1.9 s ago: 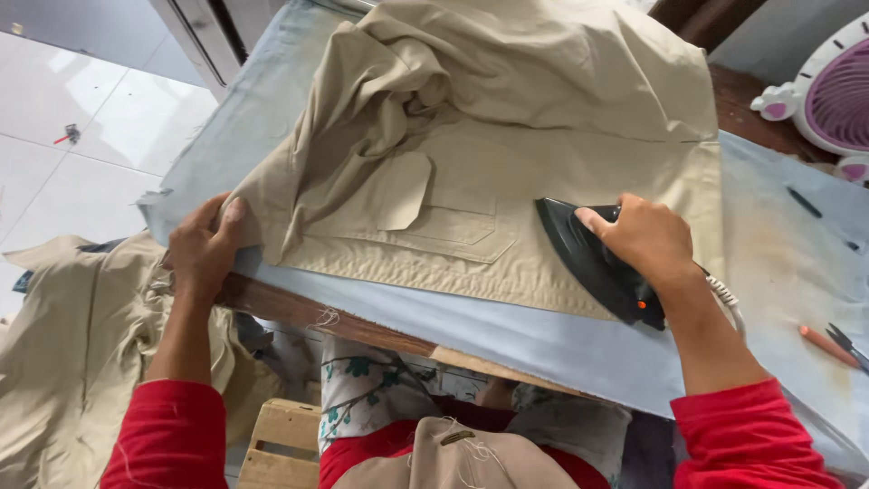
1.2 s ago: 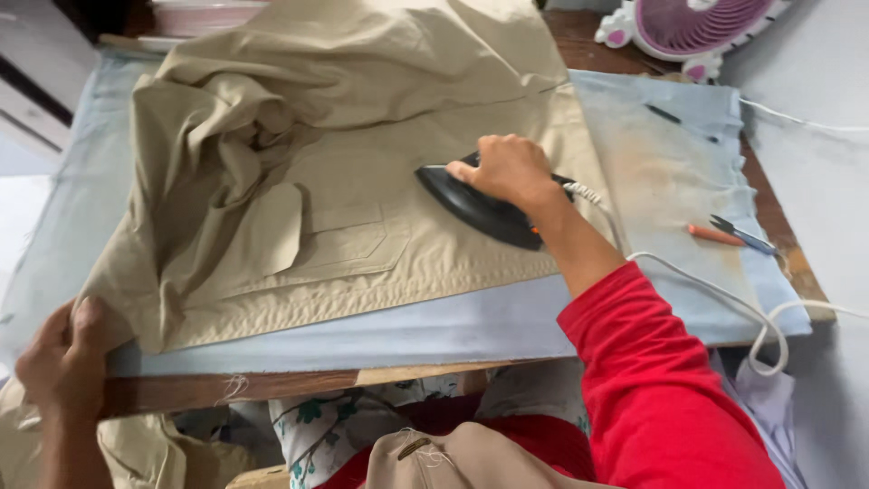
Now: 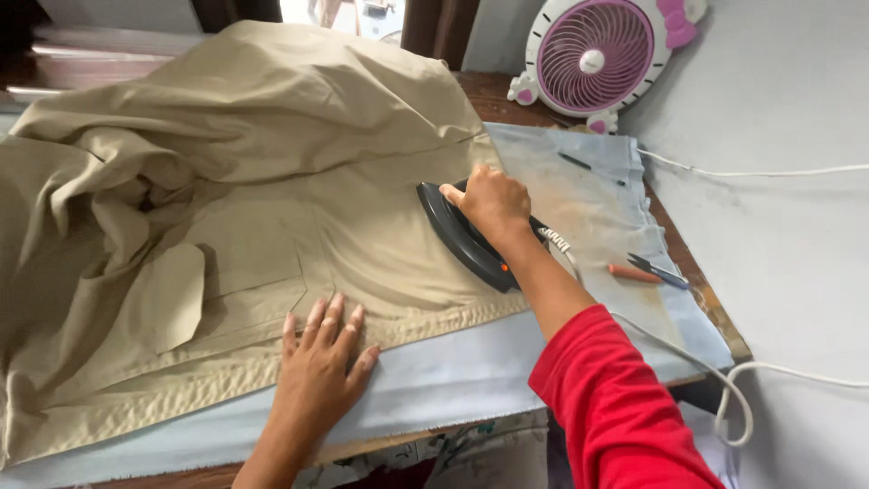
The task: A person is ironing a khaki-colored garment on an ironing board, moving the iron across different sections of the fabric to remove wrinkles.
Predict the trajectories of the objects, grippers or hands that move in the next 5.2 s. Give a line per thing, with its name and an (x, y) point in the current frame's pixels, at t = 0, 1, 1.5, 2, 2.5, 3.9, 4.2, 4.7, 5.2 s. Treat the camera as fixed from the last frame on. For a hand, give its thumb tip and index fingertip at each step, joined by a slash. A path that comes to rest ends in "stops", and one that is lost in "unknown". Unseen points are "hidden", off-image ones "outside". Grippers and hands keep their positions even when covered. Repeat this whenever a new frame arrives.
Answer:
black electric iron: (475, 235) (433, 270) (418, 312) (411, 289) (422, 292) (407, 327) (382, 344) (191, 403) (125, 435)
khaki shirt: (244, 211) (244, 211) (244, 211) (244, 211) (244, 211) (244, 211) (244, 211) (244, 211) (215, 211)
left hand: (379, 359)/(362, 319) (295, 394)/(263, 369) (265, 395)/(261, 388) (268, 397)/(263, 389) (262, 376)/(269, 364) (158, 390)/(159, 360) (94, 406)/(83, 373) outside outside
right hand: (446, 197)/(484, 193) (402, 250)/(436, 228) (384, 298)/(417, 278) (380, 270)/(405, 256) (400, 303)/(437, 291) (422, 373)/(419, 320) (393, 348)/(400, 316) (162, 401)/(194, 358) (82, 425)/(122, 378)

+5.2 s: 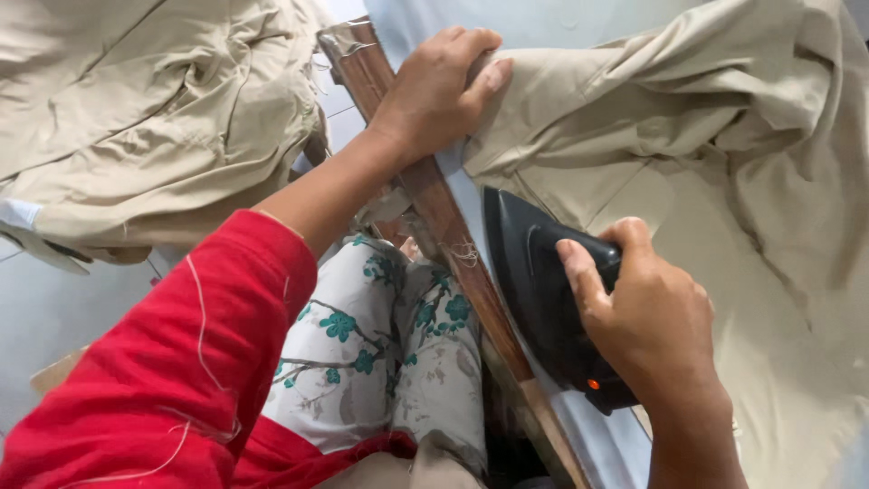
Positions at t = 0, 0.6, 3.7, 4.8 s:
black electric iron: (557, 292) (564, 294) outside (663, 404)
khaki shirt: (720, 204) (723, 214) (741, 296) (741, 296)
left hand: (504, 78)/(497, 54) (507, 75)/(501, 65) (526, 276)/(561, 228) (527, 161)/(558, 90)
right hand: (567, 258)/(606, 260) (570, 258)/(613, 260) outside (686, 357)/(688, 382)

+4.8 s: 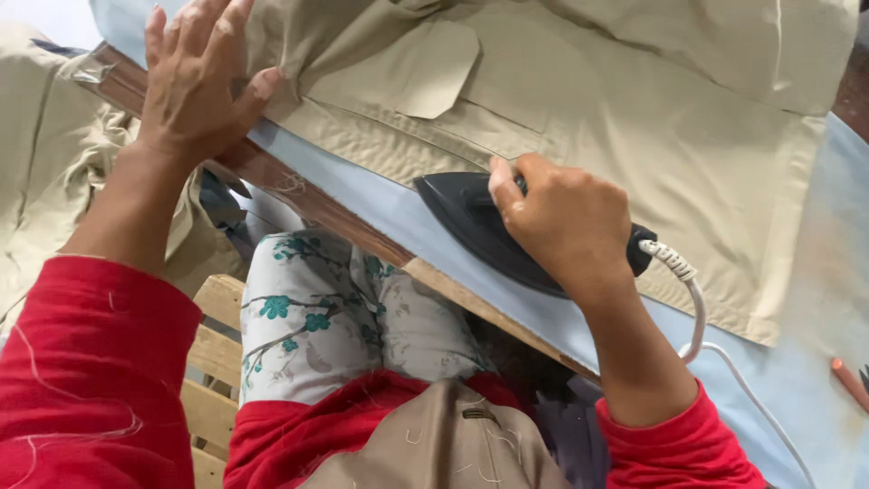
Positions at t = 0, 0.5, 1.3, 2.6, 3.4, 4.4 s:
black electric iron: (516, 227) (383, 179) (589, 269) (769, 322) (635, 287) (476, 220)
khaki shirt: (557, 88) (558, 68) (552, 61) stops
left hand: (276, 84)/(250, 7) (206, 38)/(203, 11) (411, 152)/(403, 92) (425, 184)/(433, 130) (410, 171)/(418, 116) (319, 108)/(321, 69)
right hand: (505, 175)/(533, 197) (342, 100)/(385, 131) (580, 244)/(606, 258) (805, 275)/(802, 316) (626, 260)/(654, 279) (441, 176)/(474, 195)

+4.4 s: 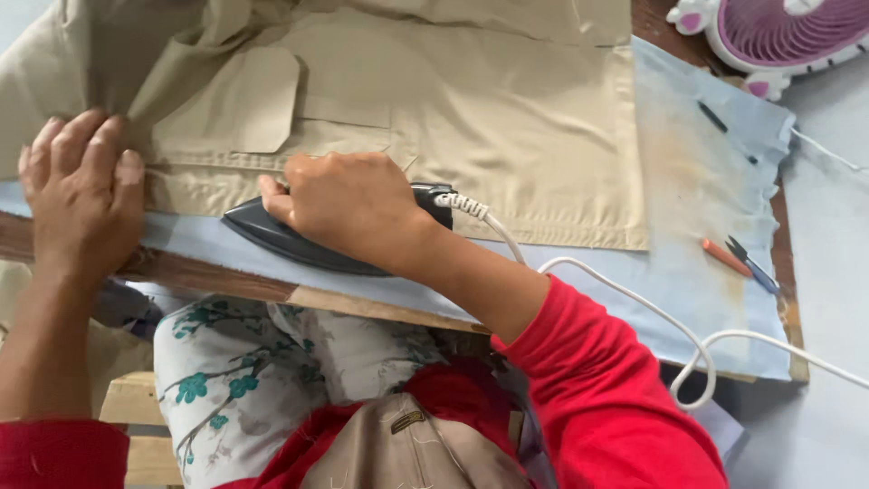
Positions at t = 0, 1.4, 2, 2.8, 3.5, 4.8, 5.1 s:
black electric iron: (333, 228) (477, 231) (632, 217) (650, 247) (641, 178) (522, 60) (516, 103)
left hand: (135, 169)/(124, 129) (154, 173)/(125, 130) (422, 244)/(415, 196) (453, 271)/(453, 226) (447, 274)/(444, 233) (457, 277)/(447, 247) (379, 233)/(370, 211)
right hand: (276, 198)/(324, 205) (458, 203)/(484, 207) (640, 157)/(651, 177) (667, 187)/(667, 230) (672, 107)/(672, 141) outside/(526, 19) (499, 45)/(516, 59)

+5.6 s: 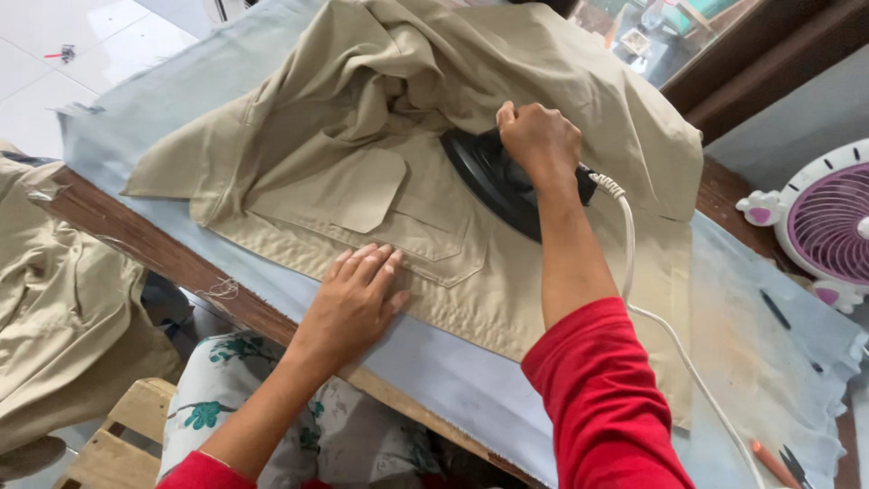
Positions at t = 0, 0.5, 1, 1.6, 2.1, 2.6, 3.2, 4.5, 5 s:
black electric iron: (509, 179) (536, 237) (669, 347) (771, 333) (771, 333) (771, 333) (771, 333) (492, 354) (463, 313)
khaki shirt: (441, 156) (441, 156) (441, 156) (441, 156) (444, 166) (389, 290) (407, 274) stops
left hand: (411, 300)/(405, 263) (385, 280)/(386, 251) (385, 289)/(392, 251) (335, 310)/(363, 273) (286, 265)/(275, 278) (231, 373)/(245, 363) (361, 310)/(375, 264) (328, 250)/(331, 231) (312, 243)/(323, 225)
right hand: (513, 118)/(519, 143) (545, 172)/(560, 196) (705, 291)/(703, 321) (724, 350)/(717, 344) (666, 423)/(662, 420) (612, 439)/(593, 445) (728, 378)/(736, 375) (477, 338)/(529, 338) (452, 288)/(504, 291)

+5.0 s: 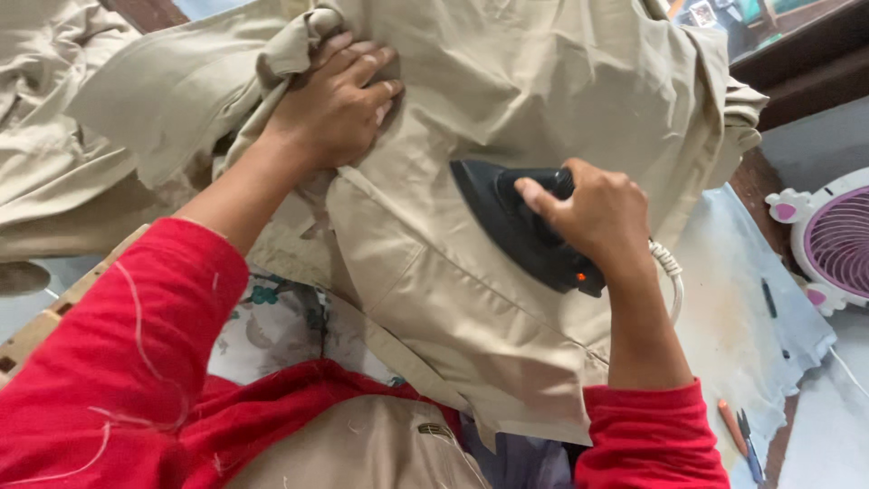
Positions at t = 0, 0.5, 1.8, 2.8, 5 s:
black electric iron: (530, 223) (512, 297) (646, 357) (549, 334) (531, 206)
left hand: (386, 111)/(400, 95) (383, 112)/(401, 97) (470, 233)/(475, 195) (356, 130)/(374, 103) unknown
right hand: (524, 196)/(574, 211) (516, 293)/(562, 288) (652, 333)/(678, 342) (546, 355)/(604, 356) (514, 178)/(550, 181)

